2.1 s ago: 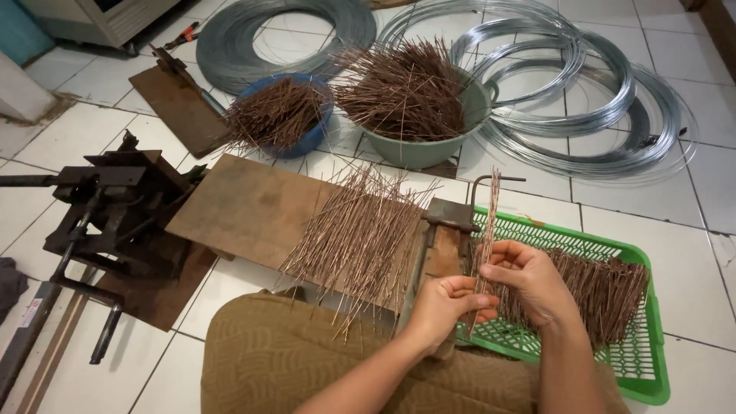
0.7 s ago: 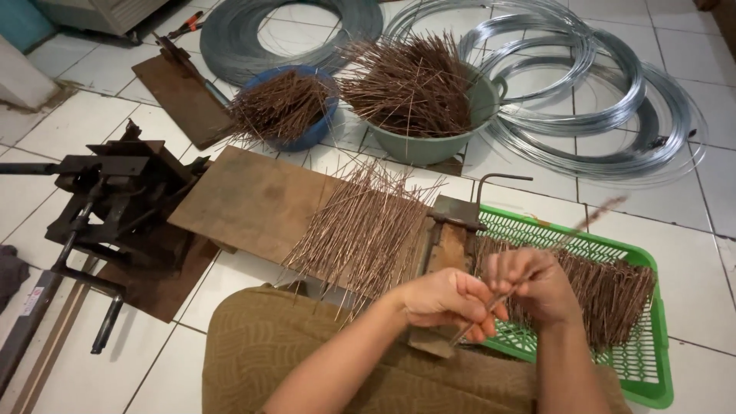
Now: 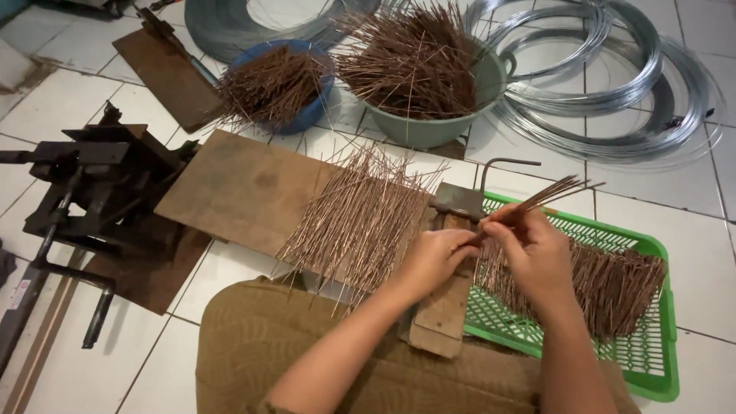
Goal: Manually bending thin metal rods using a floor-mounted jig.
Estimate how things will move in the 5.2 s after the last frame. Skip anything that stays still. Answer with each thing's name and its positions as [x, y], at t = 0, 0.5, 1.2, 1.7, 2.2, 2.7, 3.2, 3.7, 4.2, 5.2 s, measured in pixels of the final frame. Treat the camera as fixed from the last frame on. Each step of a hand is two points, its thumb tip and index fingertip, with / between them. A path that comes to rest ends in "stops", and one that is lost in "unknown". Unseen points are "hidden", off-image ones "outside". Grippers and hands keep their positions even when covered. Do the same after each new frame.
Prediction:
small bundle of copper rods: [517, 212] [539, 127] [490, 151] [483, 170] [475, 192] [477, 200] [473, 207] [470, 201] [471, 190] [466, 262]
bent metal lever of the bending jig: [486, 168] [486, 168] [486, 168] [486, 168] [486, 168] [486, 168] [486, 168] [486, 168] [493, 154] [507, 304]
left hand: [476, 252]/[479, 242] [494, 191]/[496, 192] [484, 187]/[476, 191] [480, 206]/[469, 210] [472, 231]/[438, 185] [474, 244]/[431, 195] [471, 244]/[425, 204] [463, 243]/[433, 214] [462, 236]/[430, 211] [484, 240]/[439, 207]
right hand: [487, 227]/[490, 220] [507, 143]/[512, 140] [480, 146]/[484, 148] [474, 165]/[479, 167] [471, 190]/[476, 192] [467, 201]/[475, 202] [467, 200]/[466, 200] [493, 172]/[504, 168] [481, 168]/[502, 152] [473, 381]/[495, 406]

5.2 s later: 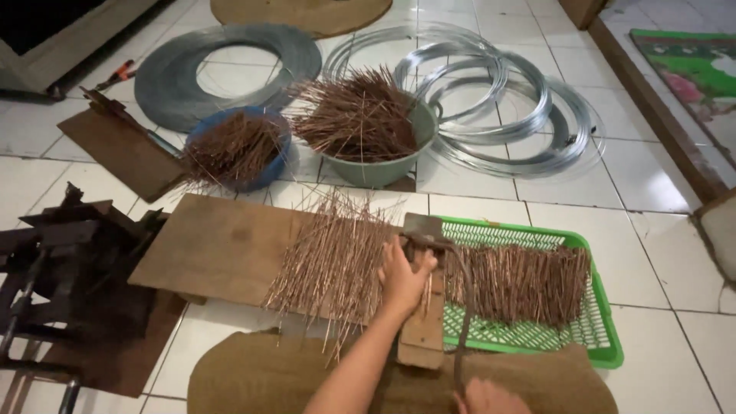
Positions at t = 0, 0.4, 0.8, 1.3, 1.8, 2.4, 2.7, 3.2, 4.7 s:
small bundle of copper rods: [427, 279] [432, 280] [424, 277] [423, 270] [422, 264] [425, 266] [431, 267] [432, 261] [449, 268]
bent metal lever of the bending jig: [468, 310] [459, 250] [451, 200] [442, 148] [427, 195] stops
left hand: [437, 257]/[396, 236] [441, 264]/[401, 238] [430, 258]/[396, 242] [429, 259]/[403, 225] [429, 256]/[418, 231] [431, 261]/[419, 263] [436, 261]/[420, 270] [429, 254]/[407, 240] [423, 273]/[431, 244]

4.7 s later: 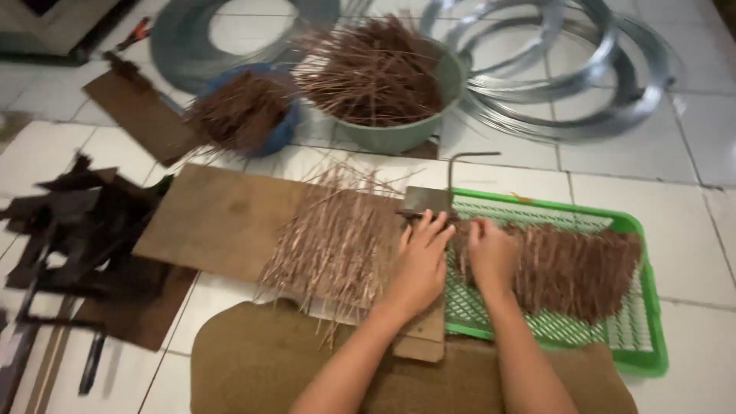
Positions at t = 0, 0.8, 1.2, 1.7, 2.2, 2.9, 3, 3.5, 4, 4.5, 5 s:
small bundle of copper rods: [469, 251] [378, 247] [336, 246] [345, 254] [378, 204] [403, 247] [410, 249] [449, 204] [465, 191] [463, 124] [451, 138]
left hand: [435, 258]/[447, 225] [350, 247]/[345, 247] [342, 245]/[343, 244] [340, 248]/[346, 243] [394, 222]/[394, 201] [402, 230]/[404, 215] [410, 236]/[417, 219] [448, 222]/[458, 215] [452, 214]/[460, 206] [469, 139]/[470, 137] [456, 141]/[459, 136]
right hand: [473, 226]/[473, 226] [408, 260]/[404, 255] [406, 261]/[402, 257] [406, 263]/[403, 259] [447, 251]/[440, 240] [429, 267]/[406, 276] [427, 274]/[410, 280] [434, 244]/[432, 239] [445, 227]/[445, 232] [435, 175]/[435, 179] [432, 178]/[433, 181]

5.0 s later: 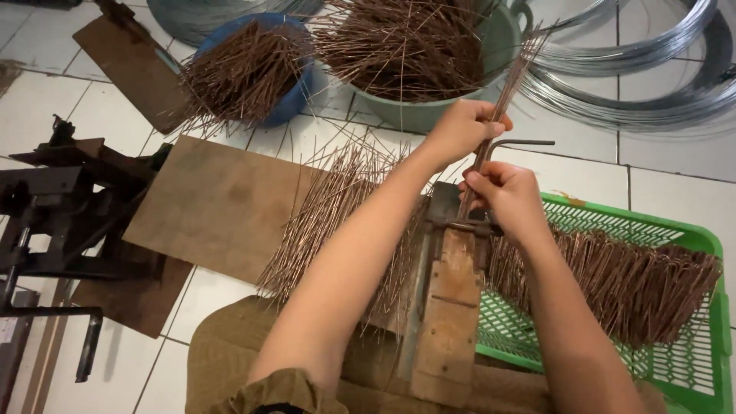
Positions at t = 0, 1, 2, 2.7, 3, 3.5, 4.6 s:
small bundle of copper rods: [497, 124] [474, 195] [466, 201] [466, 202] [462, 198] [458, 262] [455, 280]
bent metal lever of the bending jig: [491, 149] [491, 149] [491, 149] [491, 149] [511, 100] [550, 219] [536, 114]
left hand: [502, 128]/[505, 122] [486, 196]/[482, 191] [473, 238]/[426, 189] [462, 259]/[425, 224] [453, 257]/[417, 222] [451, 244]/[422, 213] [461, 253]/[411, 214]
right hand: [468, 175]/[469, 179] [476, 156]/[477, 148] [461, 167]/[465, 158] [482, 155]/[509, 138] [500, 91]/[548, 65] [553, 308]/[608, 358] [621, 73]/[638, 70]

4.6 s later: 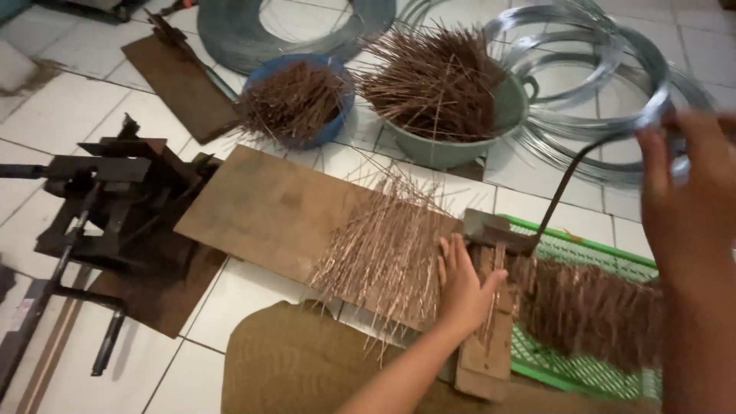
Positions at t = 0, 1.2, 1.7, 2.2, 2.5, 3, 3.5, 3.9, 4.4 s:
small bundle of copper rods: [495, 293] [503, 283] [506, 260] [525, 228] [514, 281] [487, 278] hidden hidden hidden
bent metal lever of the bending jig: [578, 158] [503, 189] stops
left hand: [504, 268]/[454, 234] [519, 274]/[503, 238] [521, 271]/[478, 227] [528, 294]/[507, 239] [523, 300]/[534, 286] [506, 310]/[500, 309] [433, 264]/[422, 240] [397, 260]/[393, 258] [388, 252]/[386, 249]
right hand: [646, 134]/[659, 133] [505, 324]/[510, 315] [513, 287]/[503, 289] [526, 245]/[517, 243] [510, 281]/[506, 285] [479, 286]/[475, 294] [517, 260]/[517, 265] [528, 267]/[524, 264] [533, 266]/[526, 263]

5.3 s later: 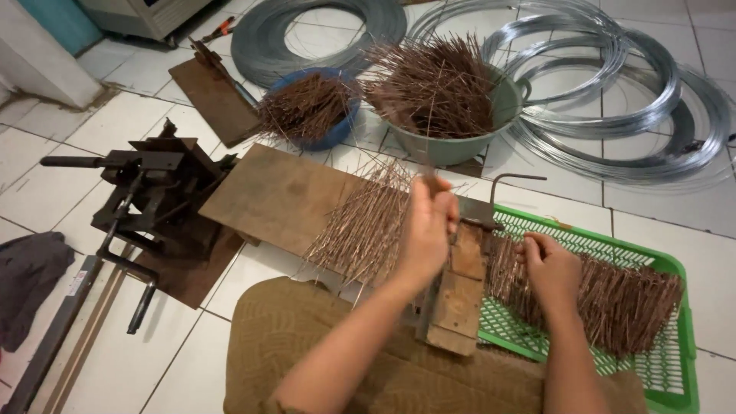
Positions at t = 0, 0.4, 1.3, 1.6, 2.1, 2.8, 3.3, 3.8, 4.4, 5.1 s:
small bundle of copper rods: [430, 201] [463, 219] [442, 236] [440, 233] [474, 243] [511, 220] [514, 167] [515, 143] [491, 176] [481, 215]
left hand: [444, 194]/[448, 192] [470, 227]/[477, 225] [445, 220]/[448, 207] [450, 224]/[454, 211] [491, 245]/[503, 230] [508, 232]/[514, 220] [514, 186]/[513, 176] [517, 160]/[517, 151] [496, 180]/[494, 172] [488, 217]/[484, 215]
right hand: [528, 240]/[524, 238] [514, 241]/[499, 242] [471, 275]/[456, 269] [468, 274]/[458, 271] [471, 293]/[467, 299] [486, 252]/[485, 246] [478, 218]/[483, 220] [477, 191]/[481, 189] [474, 202]/[479, 207] [481, 182]/[479, 182]

